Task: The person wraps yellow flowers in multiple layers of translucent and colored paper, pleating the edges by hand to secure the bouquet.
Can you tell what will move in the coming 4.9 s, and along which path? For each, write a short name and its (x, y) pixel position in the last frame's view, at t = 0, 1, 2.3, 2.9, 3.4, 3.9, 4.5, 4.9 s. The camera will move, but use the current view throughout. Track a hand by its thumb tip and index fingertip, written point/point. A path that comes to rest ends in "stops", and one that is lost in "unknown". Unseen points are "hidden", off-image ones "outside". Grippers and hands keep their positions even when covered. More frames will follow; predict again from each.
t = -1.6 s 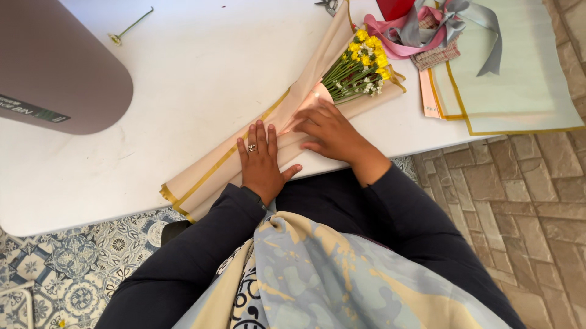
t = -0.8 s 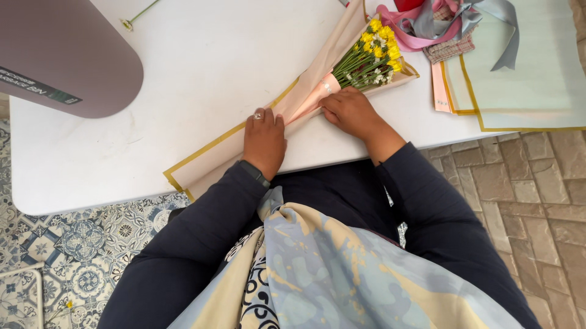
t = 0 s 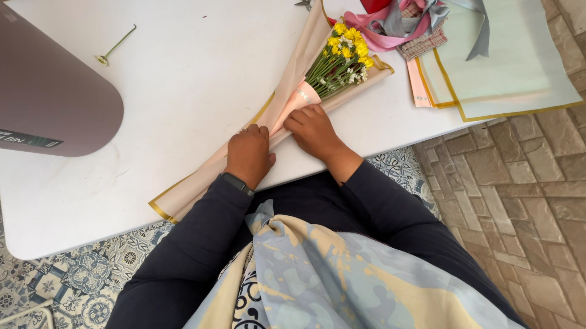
yellow flower bouquet in pink paper cone: (310, 90) (304, 92) (290, 96) (287, 100) (290, 98) (292, 102) stops
translucent beige wrapping paper with gold trim: (270, 130) (259, 125) (237, 121) (234, 120) (236, 120) stops
left hand: (266, 152)/(260, 142) (243, 134)/(247, 133) (222, 139)/(228, 129) (222, 138)/(226, 117) (224, 140)/(228, 118) (225, 138)/(229, 105) (226, 141)/(226, 120) (226, 141)/(231, 122)
right hand: (283, 125)/(284, 126) (382, 96)/(389, 74) (323, 34)/(321, 30) (272, 88)/(267, 81) (293, 71)/(290, 69) (293, 81)/(287, 74) (294, 78)/(291, 70) (315, 65)/(308, 62)

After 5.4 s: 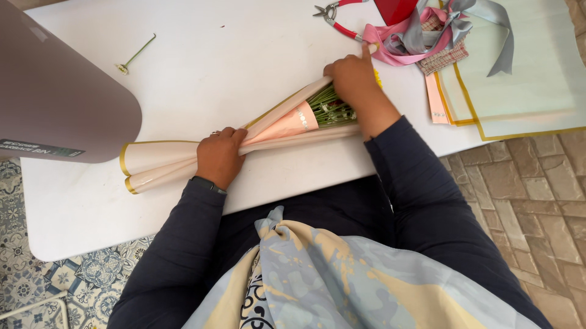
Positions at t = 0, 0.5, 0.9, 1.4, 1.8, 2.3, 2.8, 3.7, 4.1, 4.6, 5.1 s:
translucent beige wrapping paper with gold trim: (253, 135) (255, 139) (259, 141) (260, 148) (258, 150) (259, 150) (258, 149) (265, 153) (266, 155) (263, 158) (260, 151)
left hand: (239, 156)/(242, 139) (243, 159)/(246, 145) (246, 160)/(246, 144) (251, 160)/(246, 148) (248, 162)/(247, 154) (250, 166)/(246, 151) (250, 163)/(241, 121) (254, 172)/(257, 138) (257, 169)/(248, 133) (255, 165)/(246, 133) (256, 175)/(250, 141)
right hand: (340, 77)/(326, 73) (369, 56)/(363, 47) (298, 134)/(286, 124) (268, 140)/(262, 135) (273, 170)/(267, 149) (272, 160)/(274, 146) (288, 104)/(272, 100) (304, 138)/(283, 114) (305, 142)/(287, 117) (306, 146)/(288, 119) (278, 163)/(273, 139)

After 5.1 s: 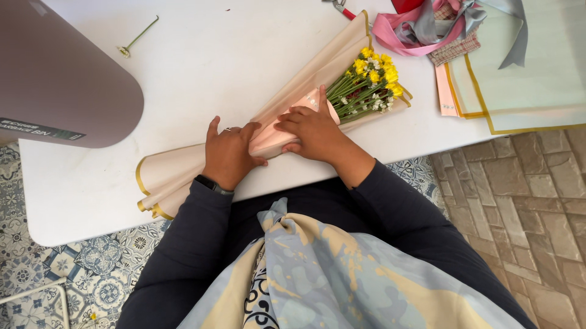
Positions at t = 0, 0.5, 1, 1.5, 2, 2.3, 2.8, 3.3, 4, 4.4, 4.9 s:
yellow flower bouquet in pink paper cone: (322, 108) (325, 107) (327, 108) (314, 102) (310, 103) (312, 104) (307, 100) (284, 84) (257, 42) (253, 46) (257, 30)
translucent beige wrapping paper with gold trim: (266, 139) (269, 136) (269, 137) (261, 130) (259, 138) (260, 138) (262, 136) (247, 132) (258, 91) (253, 94) (250, 87)
left hand: (261, 163)/(256, 128) (259, 155)/(259, 131) (259, 152)/(258, 137) (251, 139)/(249, 134) (251, 154)/(249, 142) (258, 161)/(249, 144) (249, 140)/(241, 125) (225, 128)/(223, 126) (252, 99)/(237, 96) (251, 116)/(251, 91) (263, 114)/(247, 90)
right hand: (284, 151)/(279, 127) (283, 145)/(278, 115) (279, 142)/(276, 127) (289, 151)/(282, 127) (357, 110)/(360, 102) (345, 114)/(348, 111) (272, 147)/(264, 130) (270, 126)/(262, 124) (259, 100)/(273, 69) (263, 98)/(271, 78) (260, 93)/(277, 58)

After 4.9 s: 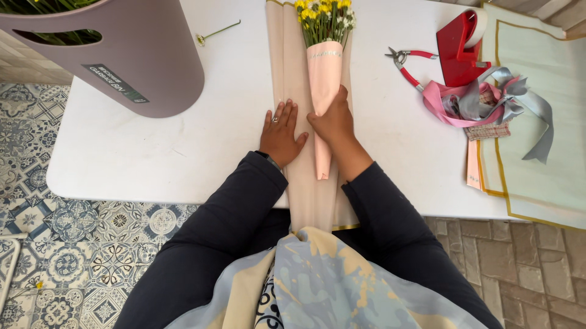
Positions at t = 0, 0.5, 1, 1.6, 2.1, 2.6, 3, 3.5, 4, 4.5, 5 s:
yellow flower bouquet in pink paper cone: (325, 62) (312, 66) (313, 70) (313, 70) (313, 70) (313, 70) (313, 70) (313, 70) (315, 76) (312, 77) (312, 68)
translucent beige wrapping paper with gold trim: (307, 106) (307, 106) (311, 112) (308, 111) (309, 114) (310, 116) (310, 118) (310, 121) stops
left hand: (305, 134)/(297, 109) (302, 133)/(291, 111) (297, 124)/(293, 100) (301, 126)/(292, 103) (304, 127)/(292, 102) (306, 127)/(293, 103) (290, 123)/(290, 102) (308, 149)/(296, 109) (300, 151)/(294, 112) (299, 158)/(294, 121) (301, 155)/(296, 129)
right hand: (310, 115)/(335, 90) (304, 119)/(326, 89) (346, 87)/(355, 82) (348, 91)/(348, 90) (335, 118)/(346, 112) (321, 154)/(344, 141) (326, 163)/(348, 149) (330, 187)/(347, 169) (298, 161)/(322, 138) (307, 156)/(318, 137) (350, 117)/(360, 106)

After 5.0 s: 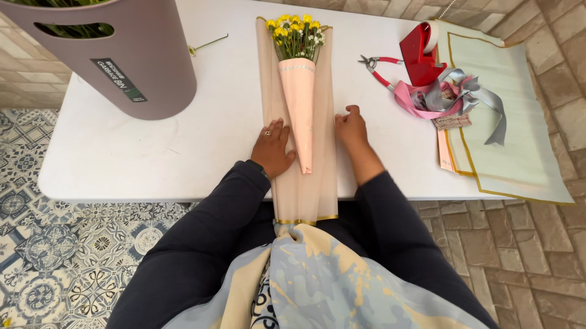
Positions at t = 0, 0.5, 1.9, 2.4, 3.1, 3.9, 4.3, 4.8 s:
yellow flower bouquet in pink paper cone: (298, 76) (298, 76) (300, 88) (300, 79) (299, 77) (295, 77) stops
left hand: (292, 153)/(285, 130) (294, 154)/(285, 131) (290, 153)/(285, 133) (296, 157)/(286, 130) (284, 129)/(279, 128) (287, 128)/(286, 126) (308, 115)/(302, 94) (296, 113)/(293, 99)
right hand: (334, 115)/(342, 106) (320, 94)/(331, 91) (296, 142)/(306, 123) (295, 127)/(304, 109) (299, 123)/(303, 110) (299, 121)/(299, 110) (295, 122)/(298, 106) (298, 117)/(302, 102)

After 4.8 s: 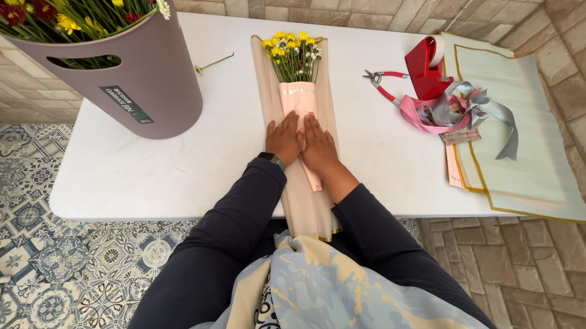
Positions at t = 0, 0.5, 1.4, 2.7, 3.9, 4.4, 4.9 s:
left hand: (300, 131)/(297, 117) (302, 132)/(296, 108) (298, 131)/(290, 106) (289, 136)/(273, 129) (298, 136)/(289, 131) (302, 137)/(297, 131) (301, 138)/(296, 130)
right hand: (302, 136)/(306, 120) (298, 143)/(307, 114) (299, 127)/(294, 110) (297, 126)/(289, 115) (297, 116)/(291, 117) (294, 115)/(292, 120) (290, 123)/(292, 116)

